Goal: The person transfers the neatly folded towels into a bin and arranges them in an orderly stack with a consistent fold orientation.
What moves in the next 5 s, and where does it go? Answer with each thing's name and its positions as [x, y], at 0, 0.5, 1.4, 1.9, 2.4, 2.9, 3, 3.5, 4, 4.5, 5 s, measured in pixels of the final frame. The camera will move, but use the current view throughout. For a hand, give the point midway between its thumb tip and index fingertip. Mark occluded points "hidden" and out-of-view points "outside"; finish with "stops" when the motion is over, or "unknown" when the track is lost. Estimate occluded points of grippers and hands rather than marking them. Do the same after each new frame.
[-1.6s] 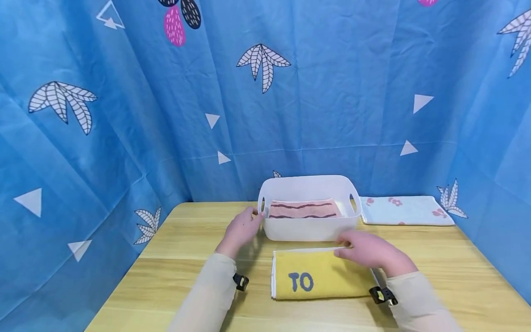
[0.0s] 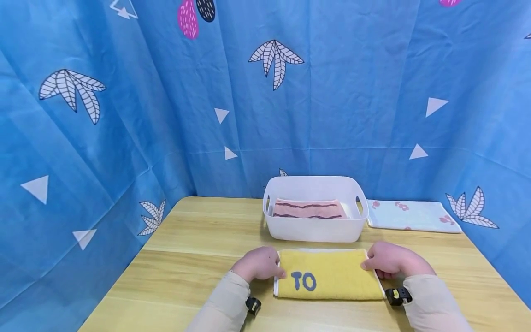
yellow folded towel with TO lettering: [325, 275] [323, 270] [318, 238] [316, 225] [317, 204] [315, 193] [314, 194] [314, 194] [313, 207] stops
left hand: [275, 275] [273, 270] [268, 242] [264, 223] [267, 202] [270, 191] [270, 190] [271, 192] [273, 195] [267, 194] [264, 195]
right hand: [368, 271] [364, 266] [357, 231] [359, 220] [357, 198] [351, 189] [349, 189] [348, 190] [350, 190] [350, 192] [355, 189]

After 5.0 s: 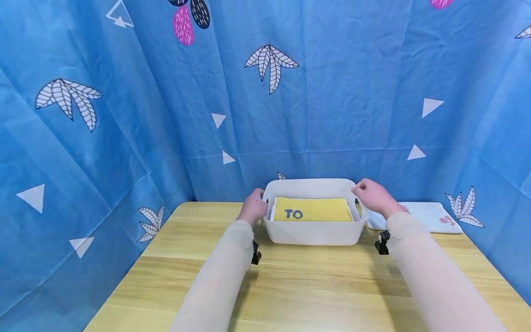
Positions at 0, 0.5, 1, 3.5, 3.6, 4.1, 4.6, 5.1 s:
white folded towel with pink flowers: [419, 217] [419, 217] [410, 218] [413, 265] [410, 267] [385, 274] [347, 274] [323, 272]
right hand: [353, 191] [375, 204] [384, 212] [384, 267] [381, 269] [357, 279] [323, 277] [301, 274]

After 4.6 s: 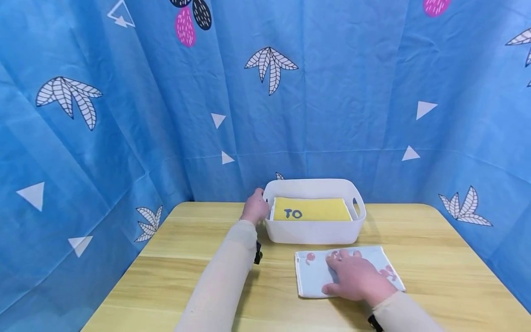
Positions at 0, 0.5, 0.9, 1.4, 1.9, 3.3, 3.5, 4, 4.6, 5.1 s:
white folded towel with pink flowers: [347, 271] [323, 270] [320, 270] [320, 270] [320, 270] [320, 269] [320, 269] [320, 269] [316, 256] [313, 247]
left hand: [261, 199] [261, 199] [262, 199] [261, 196] [260, 204] [273, 270] [272, 272] [270, 271] [264, 258] [263, 246]
right hand: [323, 276] [301, 273] [299, 272] [307, 268] [336, 260] [359, 270] [360, 270] [360, 267] [356, 254] [354, 244]

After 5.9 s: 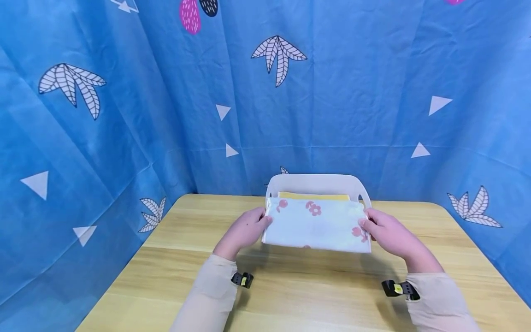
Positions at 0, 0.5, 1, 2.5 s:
white folded towel with pink flowers: [317, 225] [315, 203] [316, 196] [316, 204]
left hand: [268, 218] [268, 200] [272, 194] [274, 195]
right hand: [358, 225] [354, 201] [353, 195] [351, 195]

